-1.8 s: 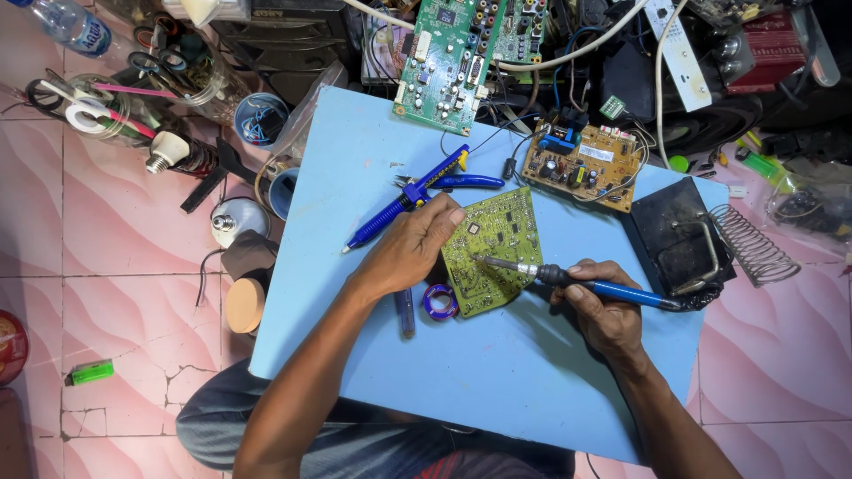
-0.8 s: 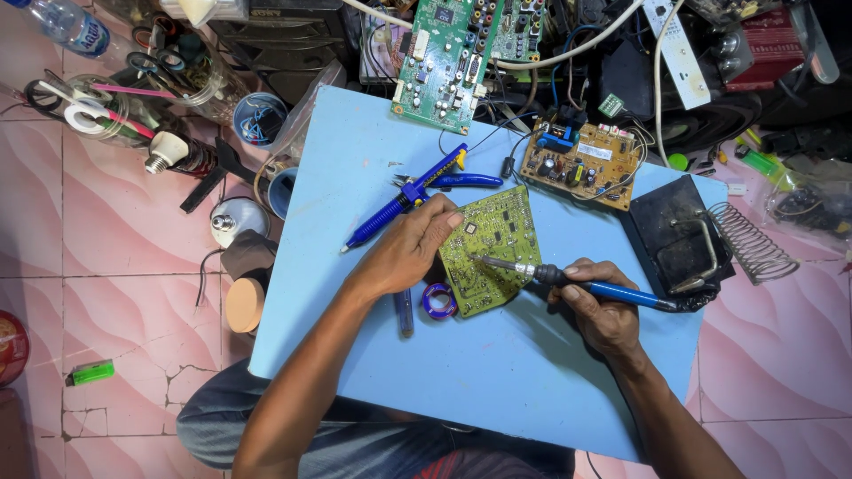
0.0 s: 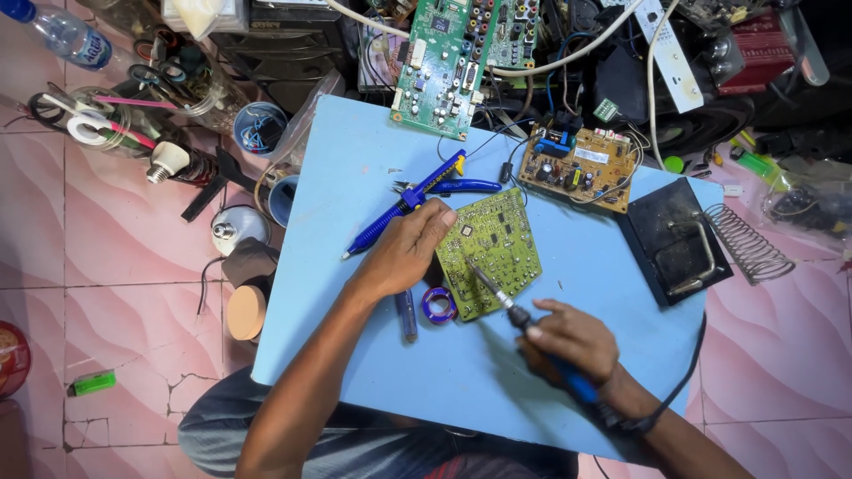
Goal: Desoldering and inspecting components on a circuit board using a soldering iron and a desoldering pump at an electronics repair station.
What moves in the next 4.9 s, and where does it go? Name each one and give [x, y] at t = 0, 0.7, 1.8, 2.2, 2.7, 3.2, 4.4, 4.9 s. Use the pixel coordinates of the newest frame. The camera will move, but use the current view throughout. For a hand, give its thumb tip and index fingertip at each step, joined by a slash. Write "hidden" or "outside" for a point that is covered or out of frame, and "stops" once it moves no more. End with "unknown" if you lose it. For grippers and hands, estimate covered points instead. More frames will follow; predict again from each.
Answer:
blue-handled soldering iron: [535, 334] [524, 351] [529, 355] [530, 356] [529, 357] [532, 358] [538, 351] [537, 353]
left hand: [451, 219]/[447, 238] [458, 225]/[441, 255] [461, 236]/[450, 257] [463, 234]/[441, 268] [457, 230]/[438, 263] [460, 232]/[436, 263] [461, 240]/[433, 262] [443, 219]/[416, 259]
right hand: [523, 342]/[529, 332] [510, 354]/[517, 350] [516, 360]/[527, 354] [515, 360]/[526, 353] [518, 361]/[527, 353] [519, 363]/[529, 355] stops

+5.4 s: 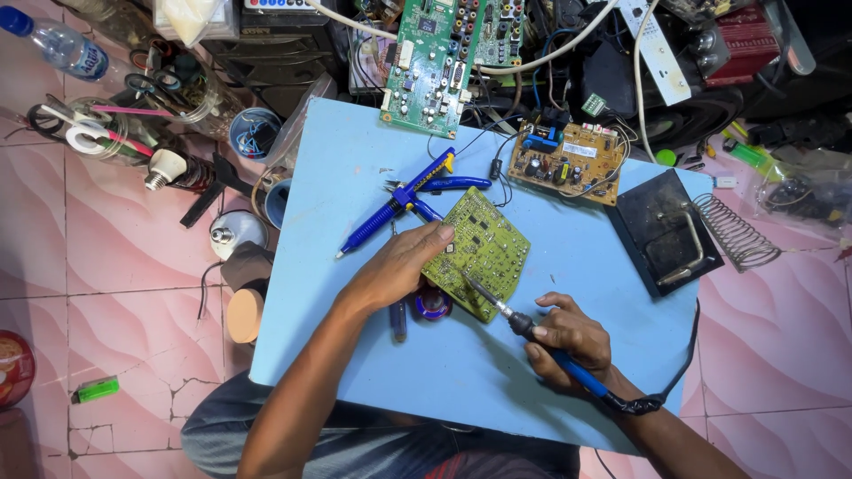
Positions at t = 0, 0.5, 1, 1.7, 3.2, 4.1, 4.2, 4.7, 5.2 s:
yellow-green circuit board: [477, 253] [479, 251] [481, 254] [486, 251] [517, 259] [531, 263] [532, 262] [526, 263] [506, 252]
blue-handled soldering iron: [539, 338] [541, 336] [543, 337] [573, 320] [559, 244] [569, 256] [569, 255] [560, 254] [547, 251]
left hand: [450, 229]/[447, 219] [452, 222]/[455, 217] [455, 224]/[457, 218] [461, 224]/[445, 249] [483, 214]/[503, 214] [481, 267]/[483, 264] [485, 267]/[488, 261] [469, 229]/[485, 212] [471, 216]/[489, 207]
right hand: [530, 348]/[536, 336] [534, 345]/[538, 333] [535, 345]/[539, 333] [568, 331]/[586, 324] [491, 304]/[539, 249] [499, 303]/[553, 267] [501, 302]/[552, 266] [497, 299]/[543, 264] [486, 286]/[530, 256]

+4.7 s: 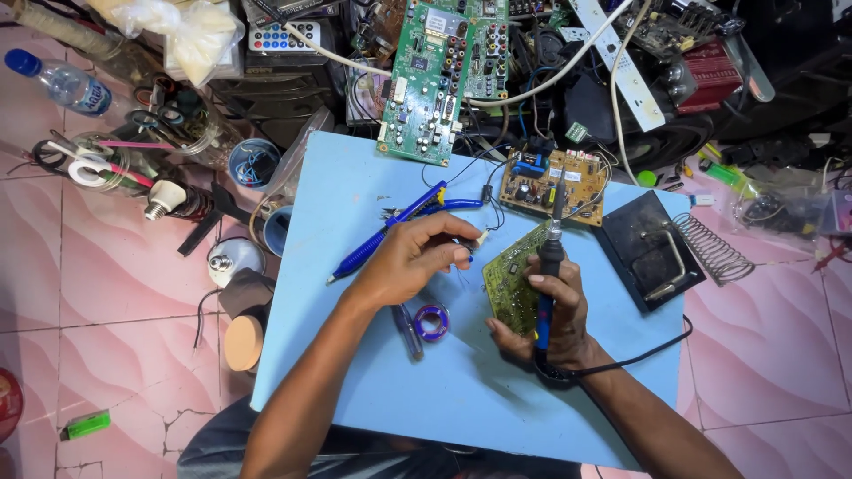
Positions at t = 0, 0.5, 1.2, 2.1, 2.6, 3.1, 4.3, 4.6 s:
yellow-green circuit board: [518, 282] [498, 271] [497, 261] stops
blue-handled soldering iron: [550, 273] [538, 270] [567, 288] [572, 286] [570, 289] [573, 289] stops
small black capacitor: [470, 245] [475, 242] [517, 283] [526, 291] [524, 291] [528, 290] [534, 292] [536, 293]
left hand: [463, 251]/[478, 235] [464, 239]/[481, 230] [509, 279]/[511, 276] [533, 296]/[541, 280] [532, 296]/[526, 286] [534, 293]/[530, 296] [529, 293]/[532, 279] [532, 297]/[536, 284]
right hand: [492, 317]/[534, 282] [481, 305]/[521, 275] [525, 302]/[555, 302] [531, 300]/[562, 296] [530, 305]/[559, 303] [533, 304]/[564, 305] [546, 303]/[572, 298] [546, 304]/[571, 299]

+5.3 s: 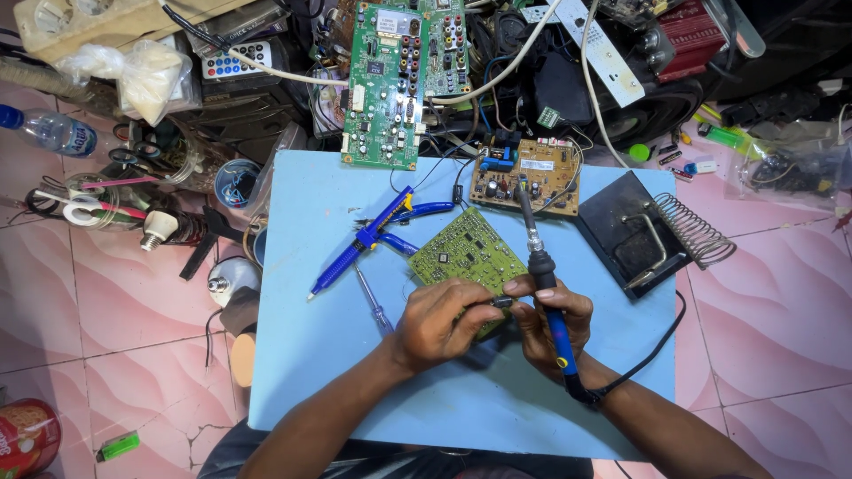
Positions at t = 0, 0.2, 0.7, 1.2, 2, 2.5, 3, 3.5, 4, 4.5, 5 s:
small black capacitor: [501, 302] [501, 300] [497, 300] [497, 295] [501, 295] [499, 295] [475, 291] [485, 288] [500, 297] stops
left hand: [497, 309]/[494, 297] [496, 307]/[496, 293] [489, 293]/[494, 291] [484, 284]/[497, 283] [490, 296]/[497, 284] [490, 297]/[499, 279] [471, 295]/[481, 280] [486, 295]/[487, 270] [498, 303]/[487, 291] [501, 310]/[487, 296] [502, 310]/[489, 298]

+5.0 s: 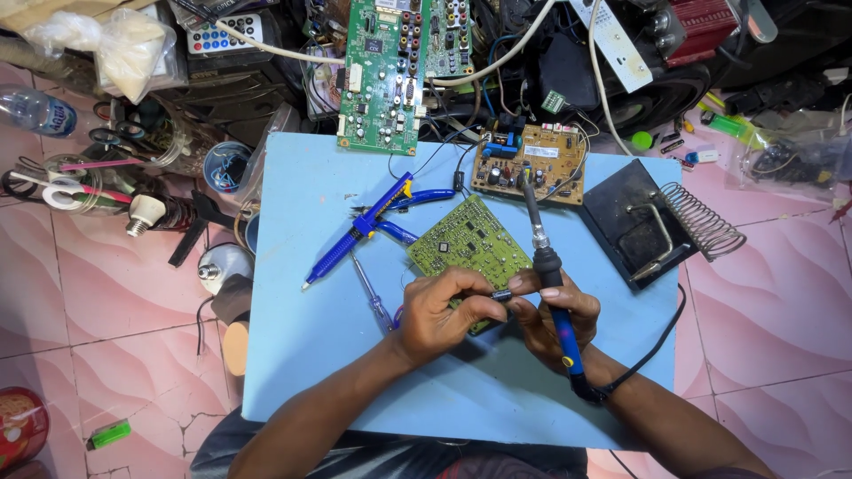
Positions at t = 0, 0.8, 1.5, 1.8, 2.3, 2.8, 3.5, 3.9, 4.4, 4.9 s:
blue-handled soldering iron: [551, 282] [553, 275] [557, 265] [559, 262] [555, 258] stops
small black capacitor: [502, 295] [485, 265] [454, 209] [454, 222] [456, 224] [461, 224] [463, 228] stops
left hand: [505, 302]/[492, 290] [473, 264]/[482, 246] [457, 220]/[447, 211] [457, 230]/[446, 222] [454, 232]/[447, 216] [460, 234]/[453, 220] [460, 237]/[456, 220] [463, 247]/[459, 229] [458, 242]/[453, 227] [459, 241]/[454, 227]
right hand: [516, 302]/[546, 300] [517, 290]/[544, 284] [534, 295]/[542, 271] [536, 294]/[543, 267] stops

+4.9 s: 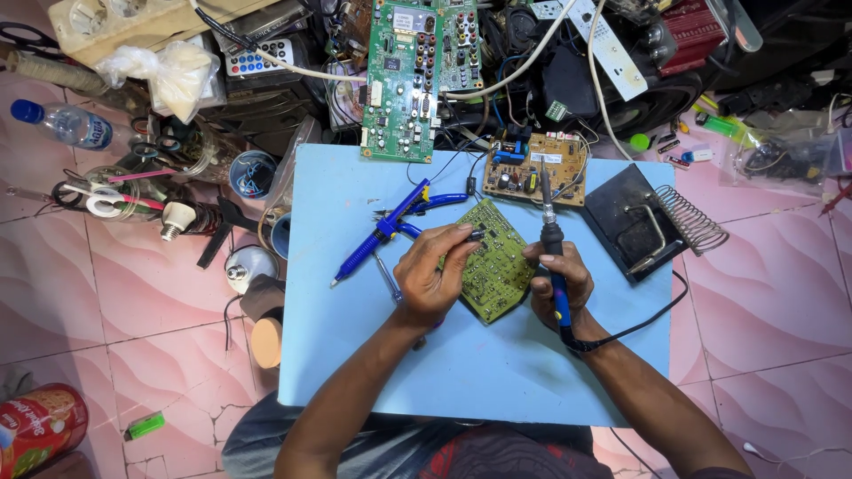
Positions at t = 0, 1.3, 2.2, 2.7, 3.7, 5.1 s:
yellow-green circuit board: [489, 262] [489, 262] [487, 263] [483, 263] [481, 264] [472, 270]
blue-handled soldering iron: [554, 255] [553, 256] [538, 258] [519, 266] [527, 265] [516, 276]
left hand: [473, 241]/[470, 229] [469, 242]/[471, 228] [467, 231]/[465, 214] [469, 227]/[466, 214] [467, 219]/[463, 217] [440, 225]/[444, 218]
right hand: [538, 282]/[541, 259] [537, 283]/[540, 259] [507, 286]/[524, 262] [475, 330]/[504, 274] [484, 306]/[514, 272] [495, 293]/[499, 282]

